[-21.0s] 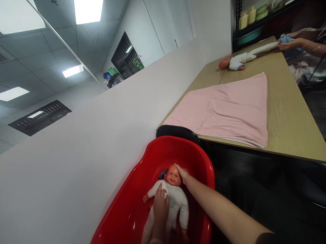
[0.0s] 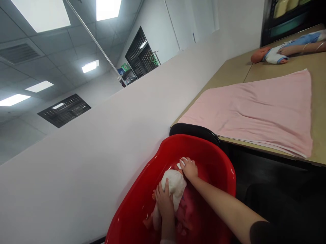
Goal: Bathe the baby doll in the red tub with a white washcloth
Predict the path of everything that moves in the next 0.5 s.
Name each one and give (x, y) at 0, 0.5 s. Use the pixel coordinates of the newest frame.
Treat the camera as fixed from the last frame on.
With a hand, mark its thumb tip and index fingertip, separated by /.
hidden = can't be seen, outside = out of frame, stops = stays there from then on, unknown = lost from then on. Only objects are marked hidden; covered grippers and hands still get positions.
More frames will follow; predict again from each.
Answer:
white washcloth: (182, 163) (189, 164)
right hand: (182, 161)/(182, 159) (193, 164)/(192, 165)

